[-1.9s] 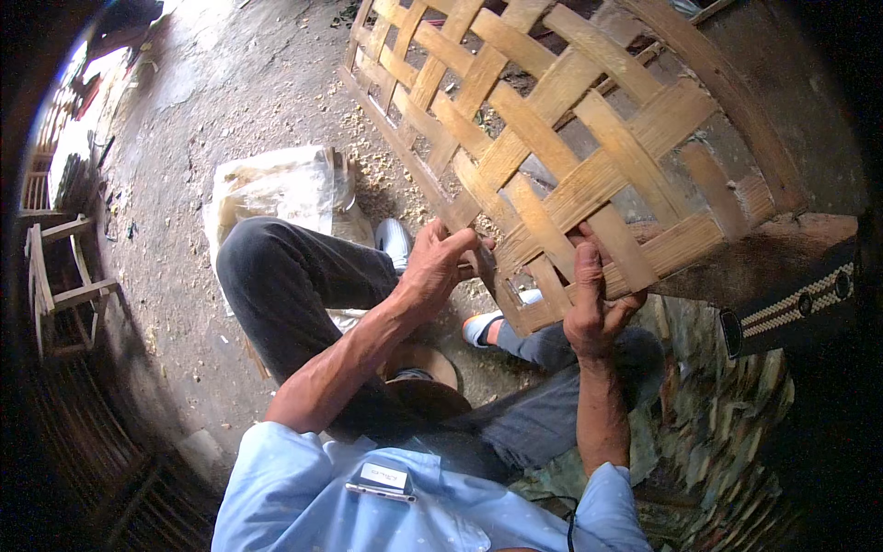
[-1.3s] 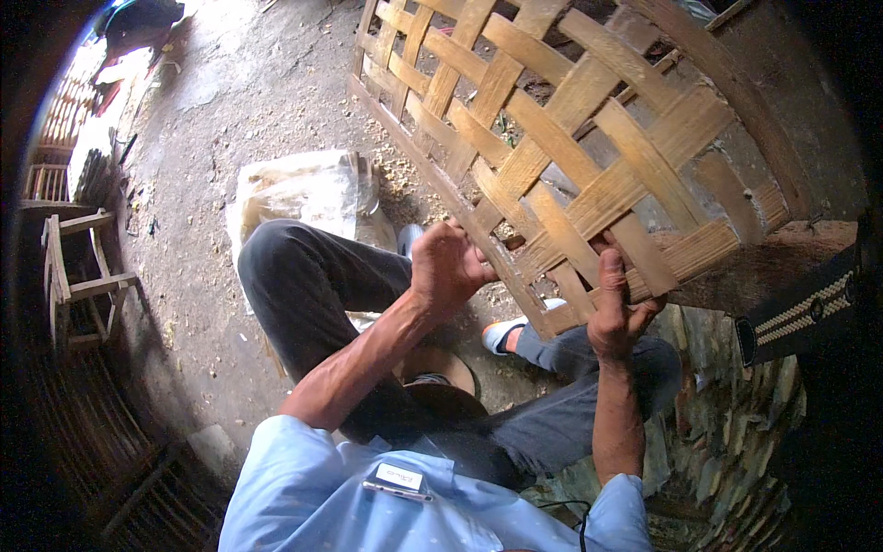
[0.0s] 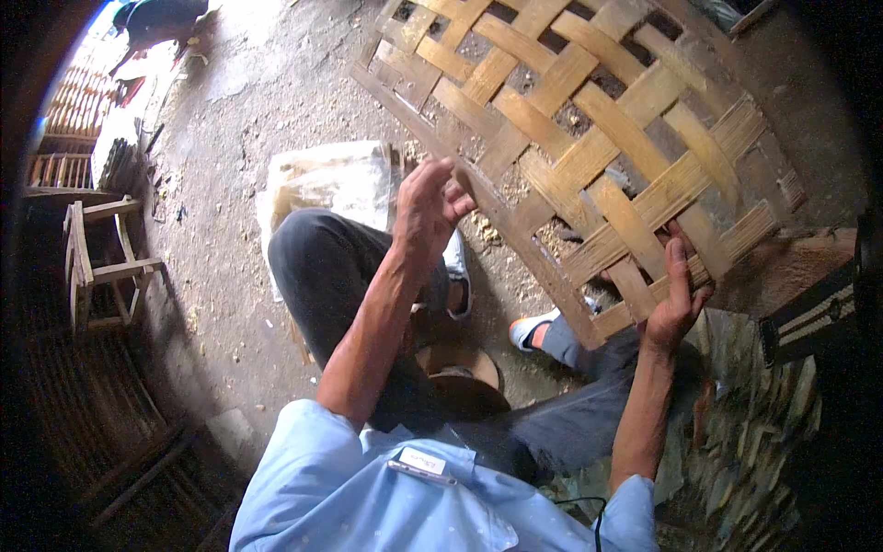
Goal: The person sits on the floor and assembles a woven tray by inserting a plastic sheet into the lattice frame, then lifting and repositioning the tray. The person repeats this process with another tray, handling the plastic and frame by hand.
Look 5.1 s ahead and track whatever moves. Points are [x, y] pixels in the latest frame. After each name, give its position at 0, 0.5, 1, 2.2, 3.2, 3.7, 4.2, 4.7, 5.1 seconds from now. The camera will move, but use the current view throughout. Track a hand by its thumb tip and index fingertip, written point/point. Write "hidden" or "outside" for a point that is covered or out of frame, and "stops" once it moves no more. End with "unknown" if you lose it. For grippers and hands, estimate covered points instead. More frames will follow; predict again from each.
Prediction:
woven bamboo lattice tray: [579, 138] [591, 142] [583, 138] [576, 131] [566, 134] [571, 136] [576, 136] [561, 114] [578, 104]
left hand: [445, 161]/[454, 157] [430, 157]/[457, 155] [444, 154]/[459, 153] [467, 184]/[494, 178] [477, 185]/[492, 176] [515, 226]/[519, 214] [505, 215]/[515, 209] [506, 206]/[511, 219] [443, 169]/[456, 173]
right hand: [685, 251]/[673, 229] [653, 249]/[660, 223] [674, 229]/[668, 207] [669, 226]/[666, 203] [616, 242]/[625, 218] [606, 235]/[616, 210] [612, 233]/[616, 208] [625, 226]/[630, 206] [607, 249]/[613, 224]

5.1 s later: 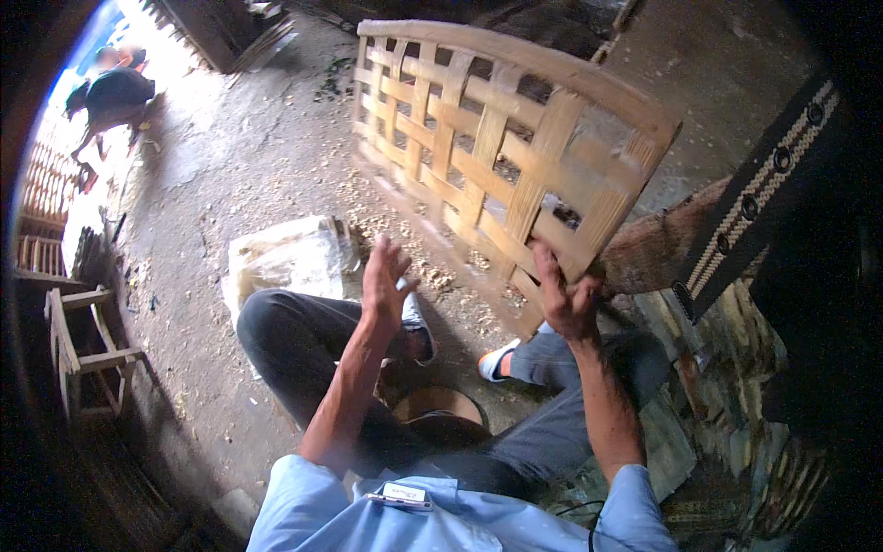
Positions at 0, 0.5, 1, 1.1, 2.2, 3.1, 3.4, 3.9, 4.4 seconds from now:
woven bamboo lattice tray: [483, 152] [390, 241] [392, 246] [396, 243] hidden [668, 471] [672, 513] stops
left hand: [378, 239]/[394, 239] [346, 280]/[358, 266] [344, 299]/[347, 292] [341, 288]/[344, 280] [620, 499]/[634, 494] [611, 457]/[601, 403] [222, 310]/[228, 280] [338, 388]/[346, 397] [364, 398]/[375, 408]
right hand: [533, 274]/[533, 250] [472, 342]/[456, 314] [468, 349]/[451, 322] [474, 353]/[457, 326] outside [648, 481]/[651, 480] [688, 437]/[698, 426] [592, 319]/[590, 302] [573, 325]/[574, 306]

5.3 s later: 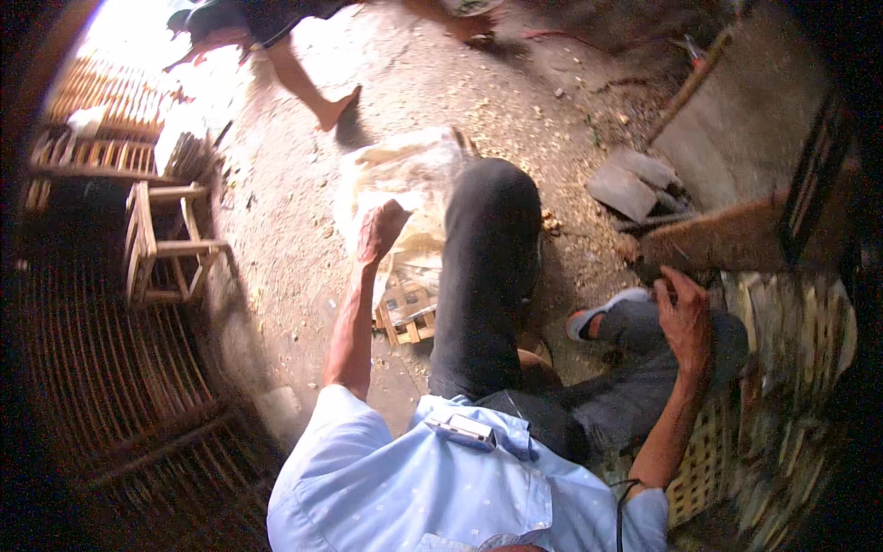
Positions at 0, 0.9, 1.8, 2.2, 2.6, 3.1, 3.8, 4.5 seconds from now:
clear plastic sheet: [407, 200] [529, 123] [544, 113] [516, 147] [563, 123] [581, 107] [602, 119] [597, 145]
left hand: [405, 214]/[402, 211] [497, 75]/[499, 69] [435, 55]/[442, 56] [437, 74]/[436, 66] [567, 106]/[565, 86] [504, 59]/[508, 52] [575, 113]/[568, 102] [507, 88]/[509, 80]
right hand: [663, 286]/[668, 271] [609, 96]/[610, 102] [658, 176]/[656, 164] [637, 182]/[647, 154] [619, 103]/[620, 98] [660, 126]/[658, 121] [659, 84]/[662, 92] [679, 127]/[675, 110]

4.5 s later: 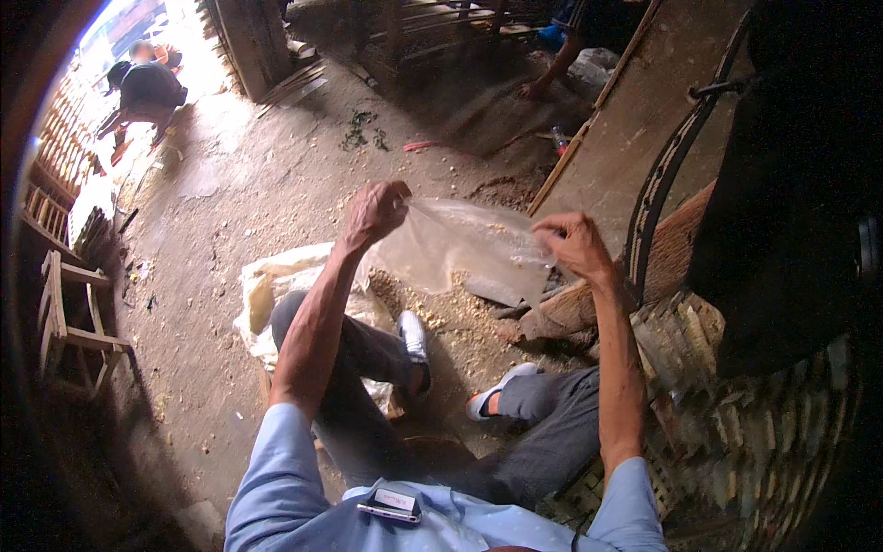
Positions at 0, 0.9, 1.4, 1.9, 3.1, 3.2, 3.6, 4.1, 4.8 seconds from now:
clear plastic sheet: [462, 248] [464, 229] [437, 260] [432, 259] [431, 262] [435, 259] [427, 254] [417, 256] [449, 248]
left hand: [379, 200]/[381, 192] [346, 164]/[351, 157] [337, 179]/[343, 176] [353, 171]/[355, 161] [406, 184]/[406, 183] [424, 188]/[427, 183] [431, 190]/[438, 173] [424, 191]/[431, 175] [384, 231]/[378, 211]
right hand: [532, 214]/[528, 200] [555, 247]/[555, 234] [540, 260]/[541, 259] [539, 277]/[534, 262] [477, 250]/[480, 256] [474, 242]/[480, 245] [456, 267]/[462, 254] [456, 279]/[466, 262] [509, 184]/[504, 195]

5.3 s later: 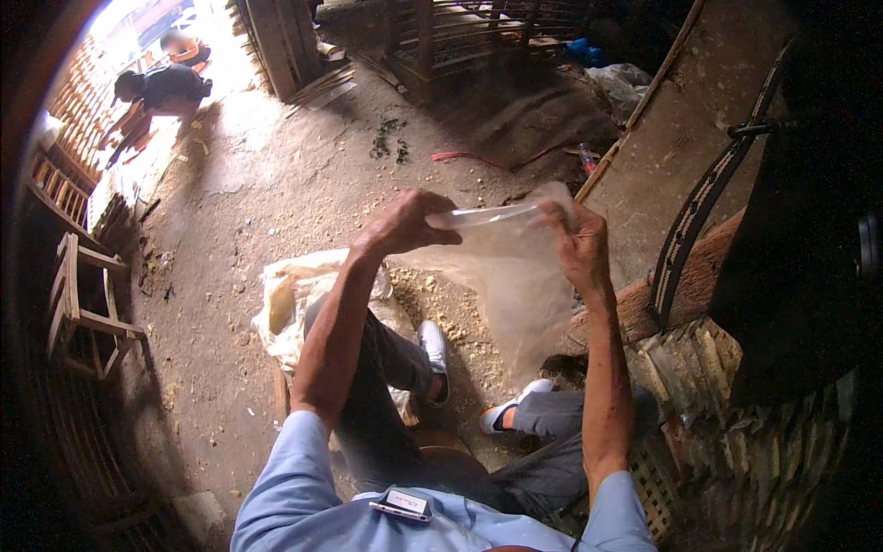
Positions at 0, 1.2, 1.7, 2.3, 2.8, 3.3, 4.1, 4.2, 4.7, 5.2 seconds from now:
clear plastic sheet: [508, 269] [484, 278] [492, 265] [505, 243] [491, 267] [441, 268] [457, 275] [462, 277] [457, 262] [467, 256]
left hand: [452, 235]/[447, 212] [462, 230]/[458, 219] [466, 236]/[455, 229] [367, 201]/[366, 201] [460, 218]/[461, 215] [453, 204]/[453, 205] [451, 211]/[464, 206] [464, 212]/[471, 207] [449, 246]/[441, 223] [451, 235]/[450, 215]
right hand: [556, 202]/[548, 213] [543, 198]/[530, 207] [556, 192]/[540, 189] [634, 190]/[621, 193] [474, 254]/[497, 204] [491, 259]/[499, 257] [494, 277]/[514, 236] [480, 236]/[487, 210] [515, 211]/[508, 212] [543, 186]/[532, 191]

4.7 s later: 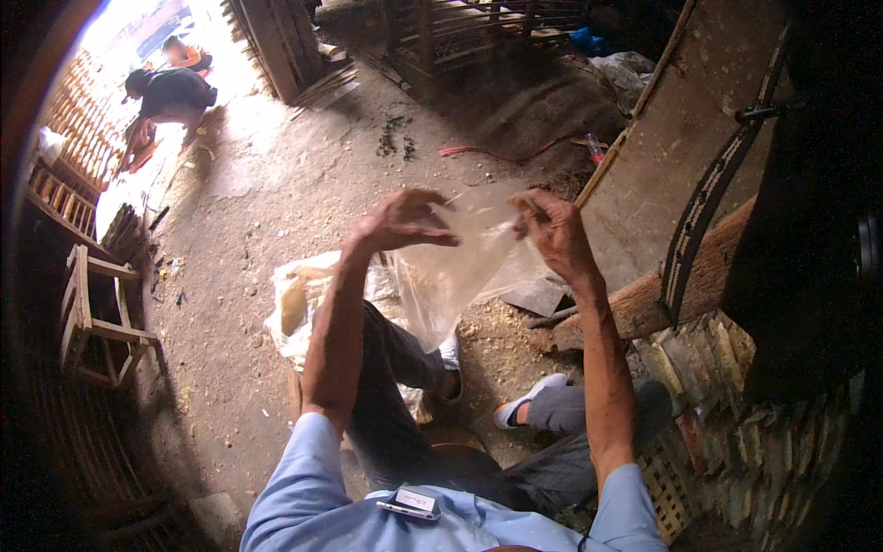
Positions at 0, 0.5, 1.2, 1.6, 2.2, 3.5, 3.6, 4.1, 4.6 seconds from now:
clear plastic sheet: [466, 259] [477, 253] [456, 258] [457, 256] [503, 233] [515, 234] [504, 243] [471, 251] [454, 257]
left hand: [458, 243]/[450, 220] [460, 232]/[459, 212] [475, 211]/[473, 211] [473, 219]/[470, 199] [442, 215]/[440, 209] [415, 223]/[409, 223] [389, 212]/[383, 211] [443, 217]/[434, 219] [443, 181]/[439, 201]
right hand: [523, 206]/[517, 207] [550, 180]/[540, 185] [489, 213]/[495, 190] [499, 196]/[500, 203] [570, 164]/[559, 192] [637, 165]/[616, 187] [647, 177]/[627, 193] [475, 251]/[500, 192] [488, 231]/[497, 226]

